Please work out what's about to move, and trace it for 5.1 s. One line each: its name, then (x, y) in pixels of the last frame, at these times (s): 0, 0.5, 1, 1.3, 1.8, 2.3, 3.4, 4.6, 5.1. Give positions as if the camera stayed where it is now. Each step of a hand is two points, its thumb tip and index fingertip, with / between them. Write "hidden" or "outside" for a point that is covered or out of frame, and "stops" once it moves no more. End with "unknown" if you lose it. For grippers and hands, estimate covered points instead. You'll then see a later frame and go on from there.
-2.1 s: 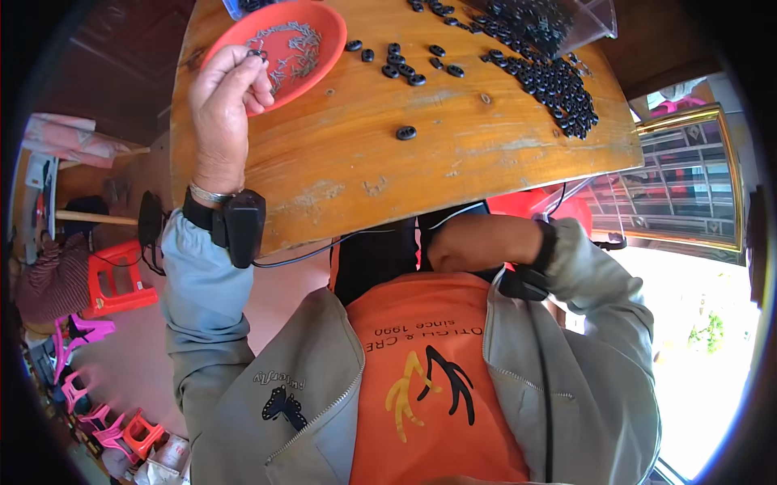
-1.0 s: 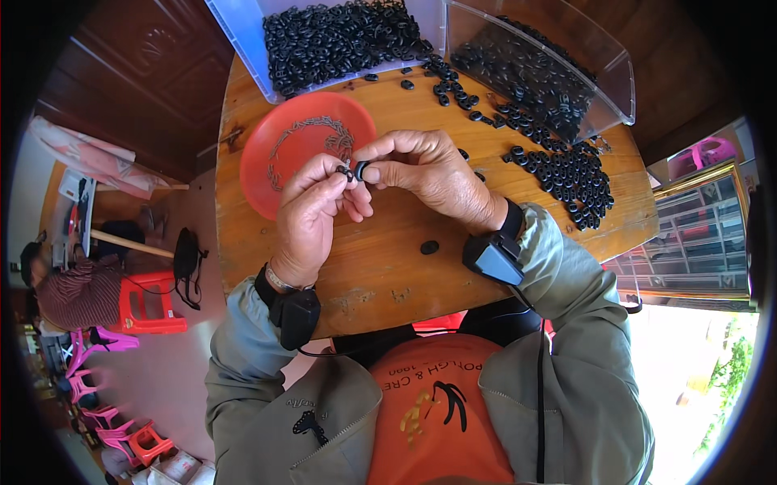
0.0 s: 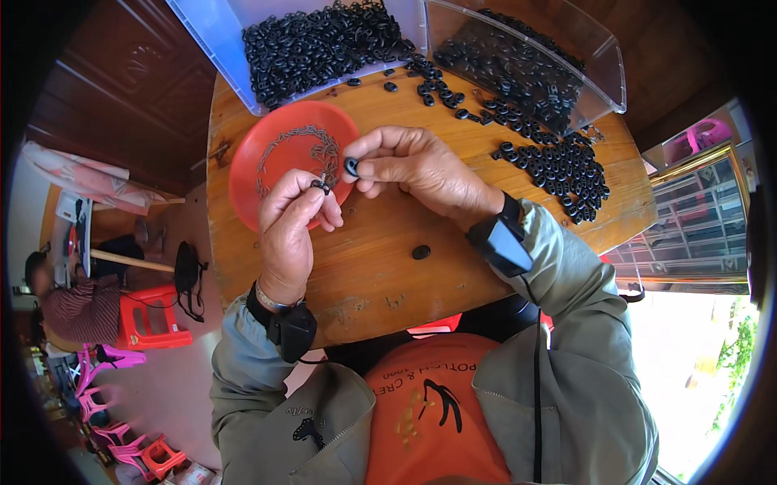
small black plastic insert with spring: (319, 186) (335, 192) stops
black oval plastic shell: (351, 166) (349, 172) (346, 177) (349, 176) (350, 179) (347, 182) (343, 187) stops
left hand: (312, 187)/(325, 196) (335, 197)/(336, 208) (333, 197)/(332, 208) (336, 199)/(331, 209) (335, 200)/(333, 215) (338, 201)/(332, 214) (336, 199)/(336, 215) (335, 198)/(334, 214) (336, 200)/(339, 220)
right hand: (364, 170)/(347, 158) (364, 168)/(343, 161) (357, 182)/(343, 170) (363, 177)/(347, 171) (363, 173)/(346, 171) (359, 183)/(345, 177) (351, 205)/(336, 179) stops

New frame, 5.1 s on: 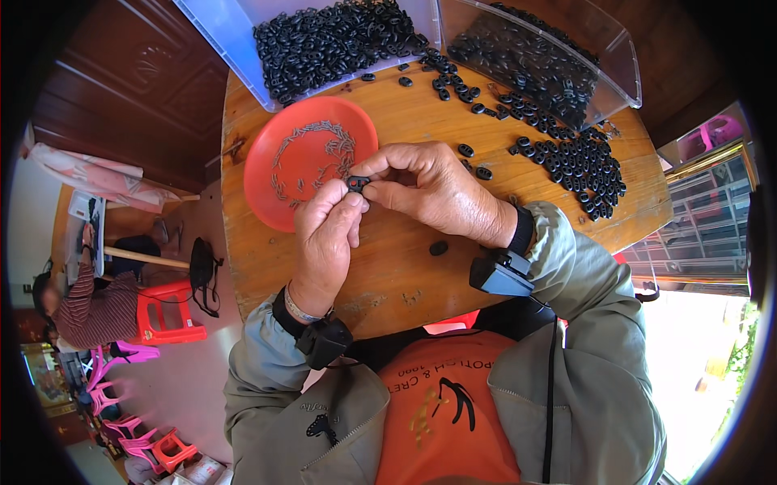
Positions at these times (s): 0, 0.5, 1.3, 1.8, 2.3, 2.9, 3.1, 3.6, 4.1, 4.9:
left hand: (354, 195)/(357, 215) (353, 192)/(362, 214) (349, 193)/(368, 211) (347, 191)/(368, 209) (346, 192)/(371, 204) (338, 188)/(360, 204) (336, 192)/(359, 210) (336, 191)/(358, 210) (341, 193)/(360, 217) (354, 190)/(368, 204)
right hand: (370, 195)/(354, 177) (368, 205)/(361, 182) (367, 215)/(355, 188) (377, 218)/(363, 192) (375, 221)/(365, 197) (365, 210)/(349, 179) (367, 211)/(350, 177) (367, 212)/(349, 179) (368, 215)/(352, 187) (564, 4)/outside

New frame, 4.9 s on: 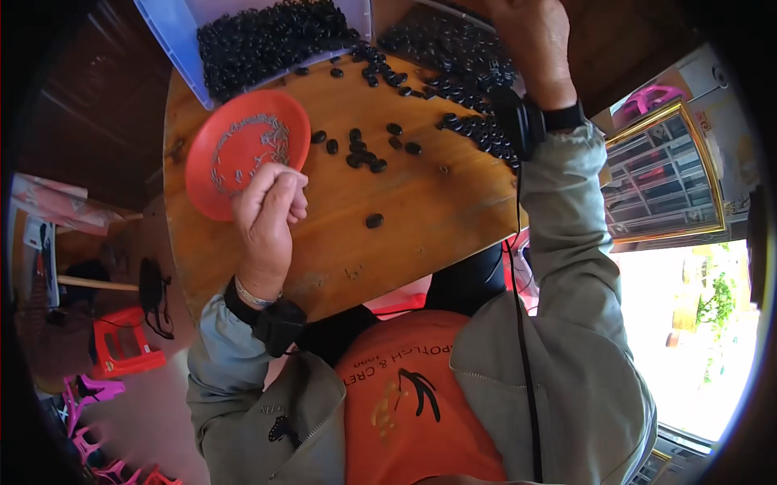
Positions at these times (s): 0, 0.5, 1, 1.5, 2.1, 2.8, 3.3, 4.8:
small black plastic insert: hidden hidden hidden hidden hidden (290, 162) (218, 142) (265, 149)
left hand: (295, 169)/(309, 183) (262, 159)/(279, 169) (261, 156)/(279, 168) (264, 158)/(281, 168) (276, 160)/(288, 171) (296, 167)/(296, 170) (219, 145)/(232, 153) (264, 153)/(260, 160)
right hand: outside (380, 197)/(373, 184) (446, 96)/(439, 84) (427, 138)/(425, 129) (401, 140)/(402, 132) (301, 163)/(295, 156) (297, 145)/(299, 138) (278, 141)/(276, 137)

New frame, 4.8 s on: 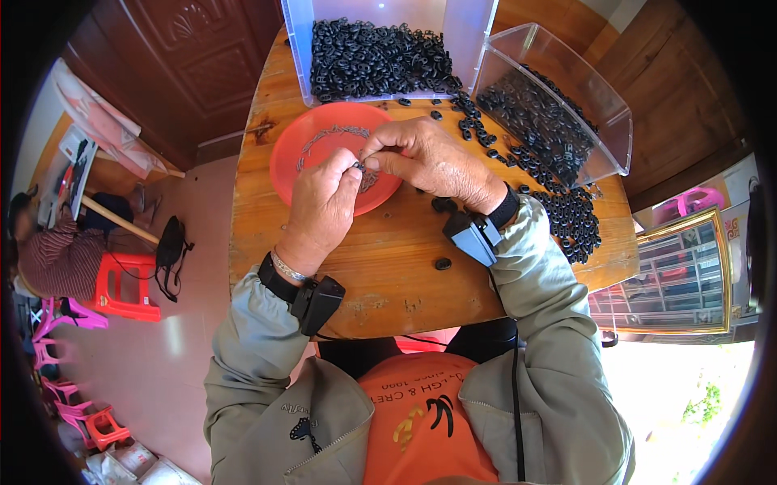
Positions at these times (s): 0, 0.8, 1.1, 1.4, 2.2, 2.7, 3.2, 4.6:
black oval plastic shell: (443, 263) (443, 263) (443, 263) (441, 264) (387, 182) (390, 175) (389, 176) (380, 180)
small black plastic insert: (358, 166) (345, 154) (349, 158) (349, 158) (370, 181) stops
small metal spring: (363, 161) (353, 148) (357, 154) (357, 154) (378, 177) (378, 184) (378, 184) hidden
left hand: (357, 170)/(350, 174) (347, 159)/(349, 169) (347, 163)/(351, 175) (349, 161)/(350, 174) (369, 183)/(371, 197) (366, 190)/(365, 204) stops
right hand: (374, 164)/(372, 160) (418, 166)/(415, 153) (452, 262)/(449, 247) (448, 267)/(446, 255) (394, 191)/(390, 173) (403, 175)/(390, 164) (398, 182)/(390, 168) (392, 188)/(386, 178)

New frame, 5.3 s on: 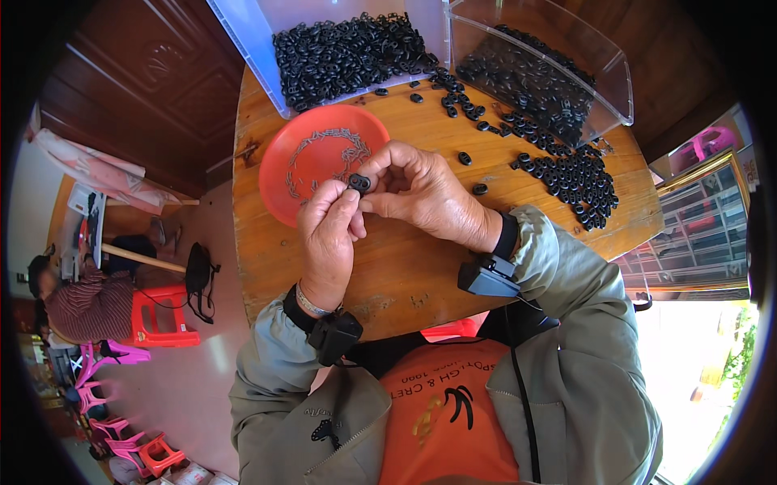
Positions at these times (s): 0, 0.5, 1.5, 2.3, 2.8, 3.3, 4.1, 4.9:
black oval plastic shell: (359, 183) (361, 185) (361, 183) (359, 184) (357, 186) (358, 184) (364, 193) (365, 198)
right hand: (364, 203)/(361, 183) (366, 202)/(362, 185) (374, 182)/(367, 178) (373, 192)/(359, 179) (364, 204)/(356, 185) (372, 202)/(363, 180) (373, 209)/(355, 179) (372, 215)/(360, 192)

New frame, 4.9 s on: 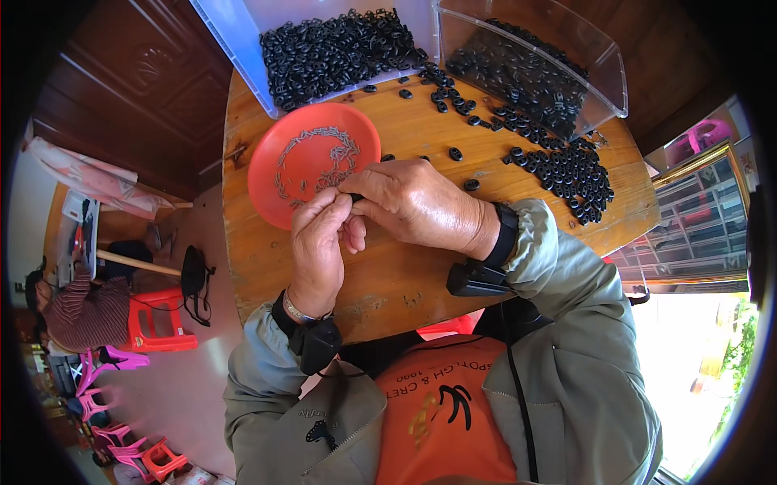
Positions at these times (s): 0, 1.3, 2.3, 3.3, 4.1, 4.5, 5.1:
small black plastic insert: hidden hidden hidden (260, 161) (279, 165) (292, 166) (301, 167)
small metal spring: hidden hidden hidden hidden (320, 159) (311, 151) (304, 160)
left hand: (339, 193)/(360, 209) (312, 182)/(331, 193) (325, 178)/(327, 192) (264, 165)/(276, 171) (282, 170)/(292, 175) (292, 170)/(303, 176) (302, 173)/(304, 179)
right hand: (361, 215)/(349, 192) (422, 75)/(412, 67) (428, 96)/(427, 95) (333, 175)/(326, 162) (325, 159)/(330, 159) (316, 148)/(322, 152) (310, 155)/(316, 153)

